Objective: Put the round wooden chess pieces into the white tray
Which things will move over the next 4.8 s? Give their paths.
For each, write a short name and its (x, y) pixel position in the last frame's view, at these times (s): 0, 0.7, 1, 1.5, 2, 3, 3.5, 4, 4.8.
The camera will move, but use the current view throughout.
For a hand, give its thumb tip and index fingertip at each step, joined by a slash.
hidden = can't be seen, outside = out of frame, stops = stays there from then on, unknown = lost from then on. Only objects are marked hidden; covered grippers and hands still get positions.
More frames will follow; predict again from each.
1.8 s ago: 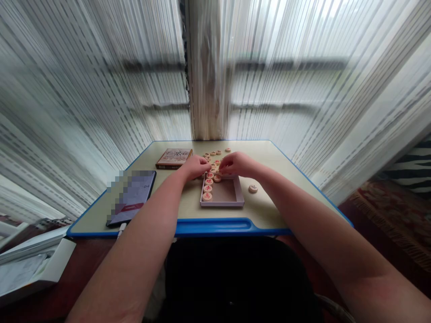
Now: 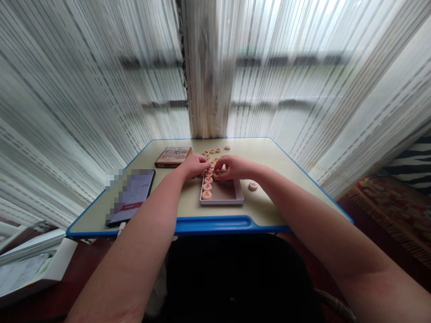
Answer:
round wooden chess piece: (227, 148) (227, 148) (227, 148) (227, 148) (227, 148) (217, 172) (217, 183) stops
left hand: (209, 166)/(208, 170) (208, 163)/(207, 168) (207, 162)/(206, 167) (206, 152)/(204, 158) (205, 153)/(207, 151) (205, 157)/(206, 161) (204, 157)/(204, 161) (204, 159)/(204, 163) (207, 175)/(214, 166)
right hand: (217, 178)/(215, 172) (223, 163)/(220, 162) (227, 157)/(225, 154) (230, 151)/(229, 144) (227, 152)/(225, 150) (216, 179)/(216, 174) (220, 190)/(215, 186) (222, 187)/(220, 184) (220, 184)/(216, 185)

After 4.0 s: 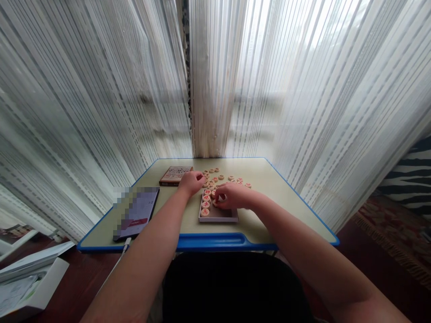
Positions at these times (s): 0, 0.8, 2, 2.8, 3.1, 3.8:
left hand: (204, 177)/(204, 181) (205, 193)/(213, 185) (205, 193)/(212, 188) (208, 187)/(211, 185) (206, 179)/(207, 178) (206, 181)/(208, 181)
right hand: (219, 205)/(217, 202) (217, 202)/(214, 203) (219, 201)/(215, 201) (236, 172)/(233, 173) (236, 176)/(234, 175) (228, 184)/(226, 181)

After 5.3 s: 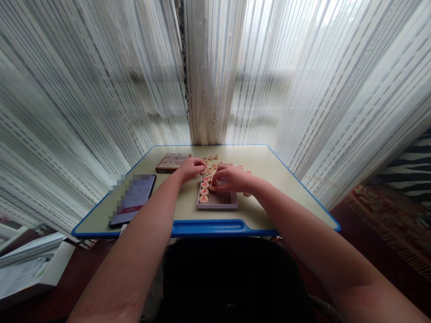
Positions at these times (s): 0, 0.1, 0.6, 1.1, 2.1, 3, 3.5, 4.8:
round wooden chess piece: hidden hidden hidden hidden hidden (240, 170) (238, 170) (224, 192)
right hand: (215, 188)/(212, 185) (214, 188)/(213, 186) (213, 188)/(212, 186) (214, 190)/(210, 183) (221, 171)/(220, 171) (240, 174)/(243, 170) (242, 175)/(241, 170) (231, 192)/(225, 190)

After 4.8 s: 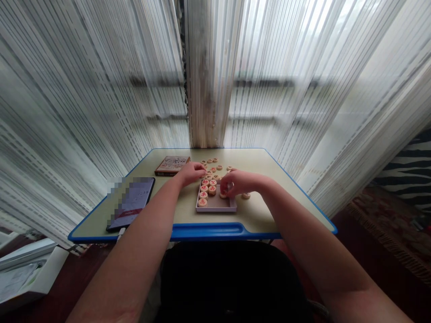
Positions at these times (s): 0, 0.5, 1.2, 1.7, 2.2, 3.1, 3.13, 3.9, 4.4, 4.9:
round wooden chess piece: (223, 195) (218, 199) (215, 199) (213, 198) (210, 198) (211, 197) (211, 197) hidden hidden hidden
round wooden chess piece: hidden hidden (236, 172) (236, 172) (236, 172) (238, 171) (238, 171) (211, 191) (211, 194) (211, 195)
right hand: (229, 195)/(223, 193) (224, 200)/(222, 196) (219, 202)/(221, 196) (216, 201)/(220, 196) (213, 201)/(219, 196) (236, 171)/(236, 171) (236, 172)/(235, 171) (212, 196)/(211, 191) (212, 199)/(210, 196) (213, 199)/(213, 198)

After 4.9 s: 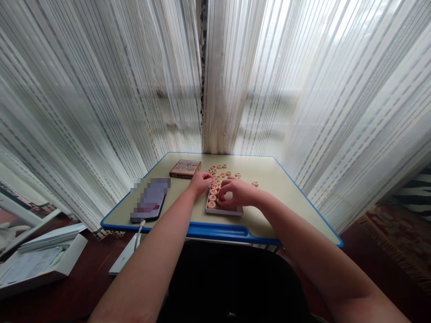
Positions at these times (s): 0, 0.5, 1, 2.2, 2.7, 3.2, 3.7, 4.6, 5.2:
round wooden chess piece: (255, 184) (255, 184) (255, 184) (255, 184) (255, 184) (255, 184) (253, 182) (233, 190) (230, 199)
right hand: (222, 202)/(222, 202) (223, 202)/(221, 202) (221, 202)/(221, 201) (222, 195)/(221, 195) (239, 173)/(237, 175) (255, 171)/(251, 170) (254, 183)/(255, 181) (232, 192)/(231, 188) (235, 201)/(230, 196)

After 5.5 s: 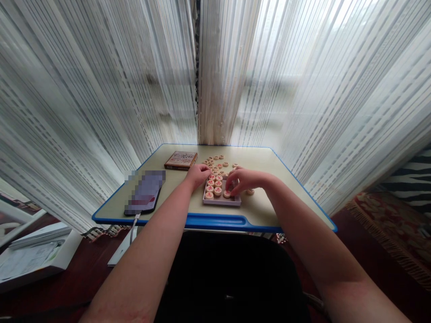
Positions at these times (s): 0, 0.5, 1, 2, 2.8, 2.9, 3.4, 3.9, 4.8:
round wooden chess piece: (227, 194) (225, 196) (221, 197) (218, 199) stops
right hand: (232, 195)/(227, 191) (230, 195)/(225, 193) (225, 197)/(225, 192) (223, 199)/(228, 193) (222, 198)/(228, 193) (223, 198)/(229, 193) (219, 172)/(217, 166) (226, 167)/(226, 170) (231, 167)/(229, 165)

